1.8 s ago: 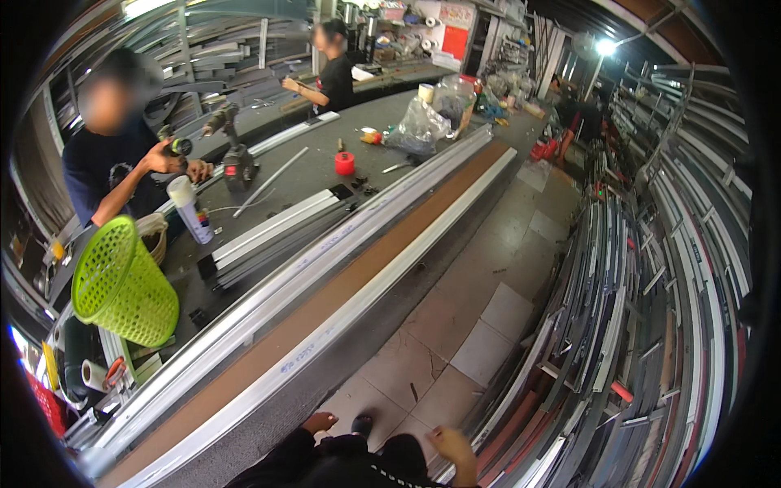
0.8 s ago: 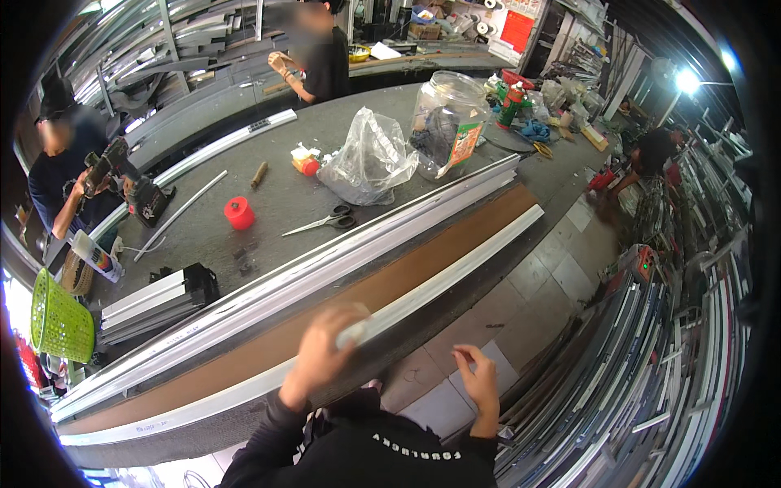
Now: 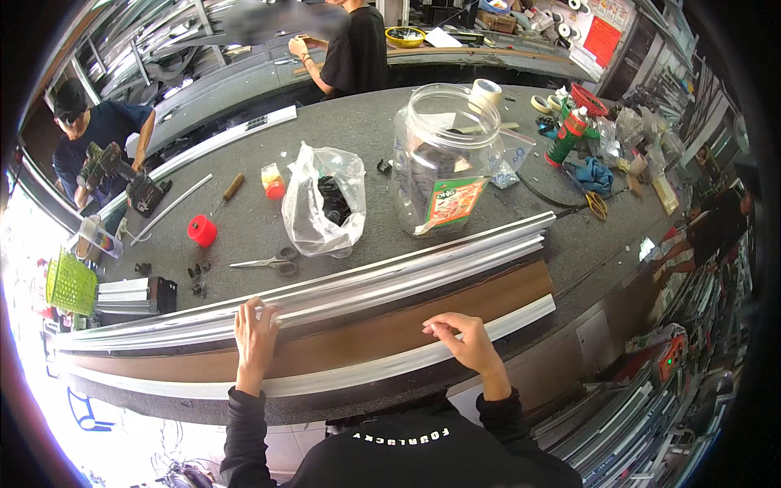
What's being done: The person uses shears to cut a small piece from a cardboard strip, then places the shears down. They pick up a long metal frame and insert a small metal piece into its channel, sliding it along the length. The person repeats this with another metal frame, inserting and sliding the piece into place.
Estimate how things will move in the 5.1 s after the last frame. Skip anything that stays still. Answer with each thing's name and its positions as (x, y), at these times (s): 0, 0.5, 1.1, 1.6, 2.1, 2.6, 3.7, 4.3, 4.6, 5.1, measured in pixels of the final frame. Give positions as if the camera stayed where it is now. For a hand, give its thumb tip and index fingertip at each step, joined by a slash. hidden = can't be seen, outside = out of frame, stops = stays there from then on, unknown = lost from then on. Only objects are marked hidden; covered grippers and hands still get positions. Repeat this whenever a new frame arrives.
long silver aluminium channel rail: (287, 315) (354, 296) (438, 323) (515, 311) (628, 256) (640, 251) (623, 263) (623, 254) (626, 251) (622, 235)
long brown cardboard-like strip: (317, 348) (317, 348) (317, 348) (317, 348) (317, 348) (317, 348) (317, 348) (345, 356) (347, 356) (351, 365)
left hand: (275, 323)/(274, 309) (259, 321)/(270, 309) (264, 365)/(259, 342) (341, 358)/(343, 340) (487, 328)/(487, 313) (481, 359)/(473, 341) (584, 306)/(574, 294) (511, 268)/(507, 268) (510, 269)/(505, 267) (520, 282)/(526, 265)
right hand: (434, 327)/(426, 324) (379, 346)/(358, 345) (536, 288)/(507, 282) (601, 262)/(592, 256) (668, 223)/(662, 222) (664, 217)/(661, 220) (591, 310)/(576, 288) (590, 290)/(588, 282) (592, 288)/(590, 277) (589, 268)/(592, 249)

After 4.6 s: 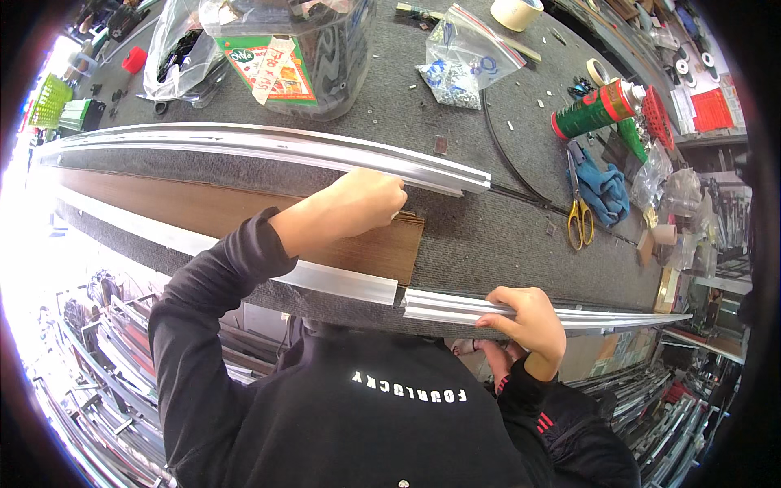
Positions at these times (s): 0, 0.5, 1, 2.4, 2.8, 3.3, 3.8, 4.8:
long silver aluminium channel rail: (561, 320) (571, 297) (579, 282) (570, 286) (557, 288) (506, 284) (475, 278) (419, 268)
long brown cardboard-like strip: (226, 212) (221, 220) (210, 221) (205, 220) (202, 219) (231, 215) (195, 203) (217, 186)
left hand: (387, 211)/(382, 205) (378, 237)/(398, 221) (383, 249)/(402, 224) (379, 260)/(413, 239) (345, 243)/(360, 205) (139, 211)/(127, 202) (132, 292)/(134, 206) (128, 216)/(129, 209)
right hand: (475, 322)/(491, 306) (487, 296)/(514, 274) (498, 279)/(524, 257) (485, 284)/(507, 263) (467, 283)/(487, 262) (419, 269)/(435, 246) (401, 254)/(414, 231) (322, 228)/(332, 208)

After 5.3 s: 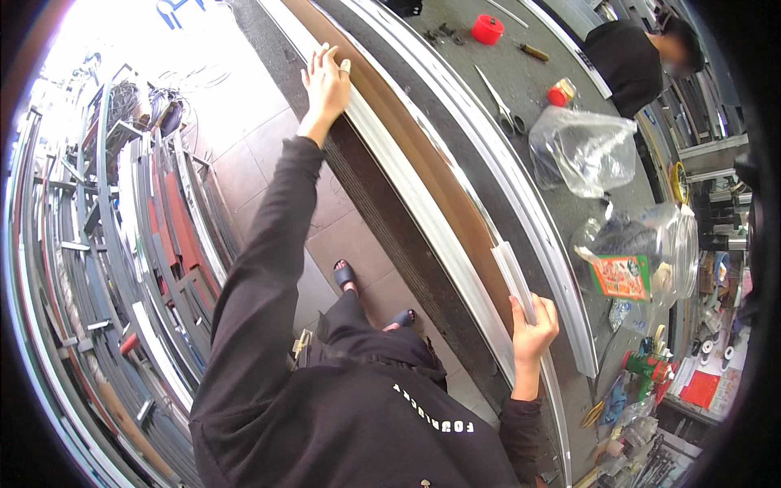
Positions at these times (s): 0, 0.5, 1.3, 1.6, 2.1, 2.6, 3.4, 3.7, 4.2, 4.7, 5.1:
long silver aluminium channel rail: (547, 366) (502, 264) (392, 88) (372, 67) (356, 43) outside outside outside outside outside outside
long brown cardboard-like strip: (397, 122) (376, 74) (301, 17) (301, 17) (295, 22) (278, 11) outside (265, 1) outside outside outside
left hand: (348, 66)/(329, 46) (358, 73)/(339, 49) (296, 82)/(298, 45) outside outside outside outside outside outside outside outside
right hand: (513, 298)/(528, 294) (438, 155)/(454, 154) (346, 53)/(362, 50) (346, 61)/(361, 46) (341, 60)/(358, 48) (285, 4)/outside outside outside outside outside outside

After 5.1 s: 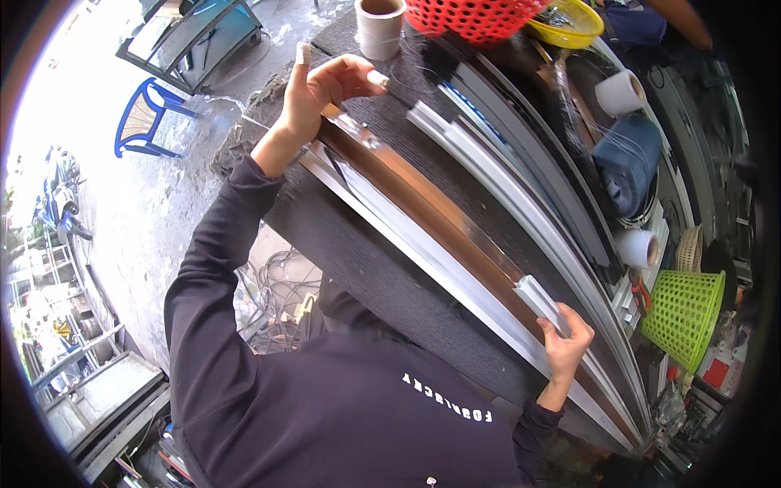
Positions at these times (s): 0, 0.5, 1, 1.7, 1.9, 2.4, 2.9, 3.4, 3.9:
long silver aluminium channel rail: (592, 366) (506, 257) (467, 214) (582, 286) stops
long brown cardboard-like strip: (488, 274) (506, 295) (484, 275) (572, 303) stops
left hand: (304, 48)/(376, 82) (299, 49)/(388, 73) (307, 47)/(398, 82) (317, 89)/(336, 77) (386, 143)/(398, 115) (525, 461)/(549, 454) (576, 458)/(588, 453) (587, 470)/(586, 467) (625, 455)/(621, 452)
right hand: (536, 314)/(553, 303) (412, 201)/(429, 178) (377, 173)/(396, 150) (402, 206)/(431, 184) (494, 308)/(513, 299) (522, 463)/(526, 459) (556, 461)/(556, 456) (558, 478)/(557, 474) (617, 458)/(616, 455)

